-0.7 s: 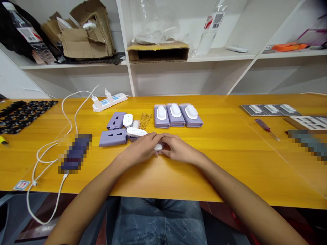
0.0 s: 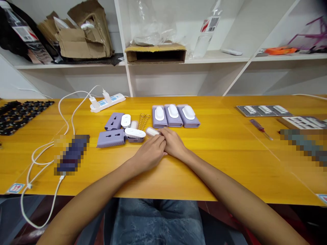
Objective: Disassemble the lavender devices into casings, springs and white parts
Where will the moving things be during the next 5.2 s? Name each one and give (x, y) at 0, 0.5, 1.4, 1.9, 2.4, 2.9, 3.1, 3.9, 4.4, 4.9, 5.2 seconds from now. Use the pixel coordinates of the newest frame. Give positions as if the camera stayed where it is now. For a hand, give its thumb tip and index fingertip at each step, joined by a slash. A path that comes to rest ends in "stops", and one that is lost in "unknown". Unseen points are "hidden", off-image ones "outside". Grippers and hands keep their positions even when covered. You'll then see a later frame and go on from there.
lavender device casing: (159, 119) (159, 119) (159, 119) (159, 121) (160, 133) (162, 136) (165, 141) stops
white oval mounting plate: (159, 113) (159, 113) (159, 113) (161, 118) (164, 127) (165, 132) (166, 135) (176, 132) stops
white plastic cylinder: (152, 132) (141, 132) stops
left hand: (167, 152)/(166, 146) (163, 149)/(164, 146) (157, 144)/(156, 138) (156, 143)/(156, 137) (161, 145)/(159, 140) (161, 144)/(158, 141) (161, 144)/(159, 141) (157, 142)/(163, 137) (156, 144)/(164, 141) stops
right hand: (159, 140)/(156, 135) (159, 144)/(149, 138) (161, 134)/(157, 124) (160, 132)/(161, 130) (164, 133)/(166, 139) (163, 135)/(162, 124) (164, 136)/(166, 130) (173, 126)/(172, 125) stops

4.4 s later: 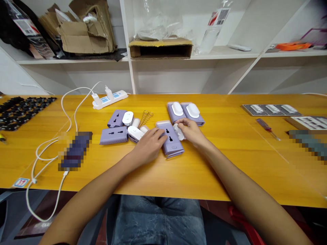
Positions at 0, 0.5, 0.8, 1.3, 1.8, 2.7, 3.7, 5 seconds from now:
left hand: (159, 141)/(167, 139) (161, 141)/(167, 139) (161, 141)/(166, 138) (161, 142)/(166, 139) (161, 142)/(166, 138) (161, 142)/(166, 138) (162, 141)/(169, 134) (178, 157)/(165, 118)
right hand: (176, 125)/(175, 123) (177, 125)/(176, 121) (177, 124)/(175, 123) (180, 128)/(178, 130) (177, 129)/(178, 132) (170, 138)/(182, 143) (169, 131)/(181, 140) (182, 129)/(179, 142)

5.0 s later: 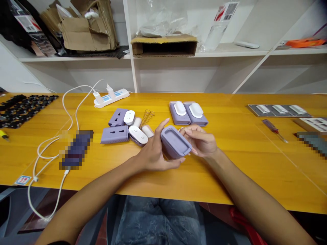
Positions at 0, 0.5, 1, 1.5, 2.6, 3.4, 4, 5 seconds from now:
thin lavender lid: (177, 141) (179, 138) (182, 136) (186, 135) hidden hidden hidden (198, 128)
left hand: (180, 158)/(168, 118) (183, 162)/(171, 118) (183, 161)/(172, 116) (182, 160)/(175, 119) (178, 158)/(173, 136) (181, 156)/(174, 128) (184, 156)/(174, 126) (180, 151)/(170, 123)
right hand: (185, 130)/(181, 143) (188, 121)/(184, 144) (186, 122)/(183, 143) (184, 130)/(176, 130) (166, 138)/(169, 141) (174, 126)/(176, 131) (186, 120)/(187, 124) (196, 120)/(196, 121)

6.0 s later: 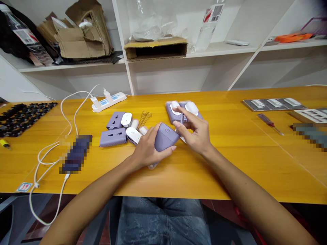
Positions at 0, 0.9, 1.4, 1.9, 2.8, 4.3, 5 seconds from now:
right hand: (173, 124)/(172, 109) (167, 132)/(162, 127) (168, 130)/(163, 129) (167, 131)/(163, 128) (168, 133)/(164, 126) (171, 133)/(166, 126) (173, 134)/(167, 129)

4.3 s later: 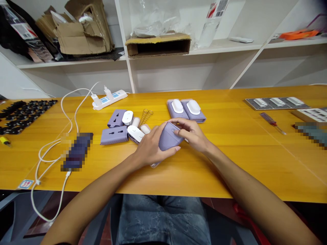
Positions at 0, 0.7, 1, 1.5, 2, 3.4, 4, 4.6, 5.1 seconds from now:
right hand: (173, 131)/(168, 124) (175, 132)/(169, 127) (175, 132)/(169, 127) (175, 131)/(169, 127) (173, 131)/(169, 128) (174, 131)/(170, 127) (168, 128)/(168, 126) (166, 125)/(179, 135) (166, 126)/(178, 134)

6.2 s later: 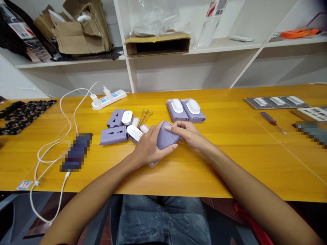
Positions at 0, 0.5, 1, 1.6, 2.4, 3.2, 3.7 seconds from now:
right hand: (165, 126)/(176, 132) (165, 127)/(175, 133) (164, 127)/(177, 139) (164, 129)/(177, 138) (165, 125)/(178, 139) (171, 129)/(169, 125) (172, 130)/(170, 126)

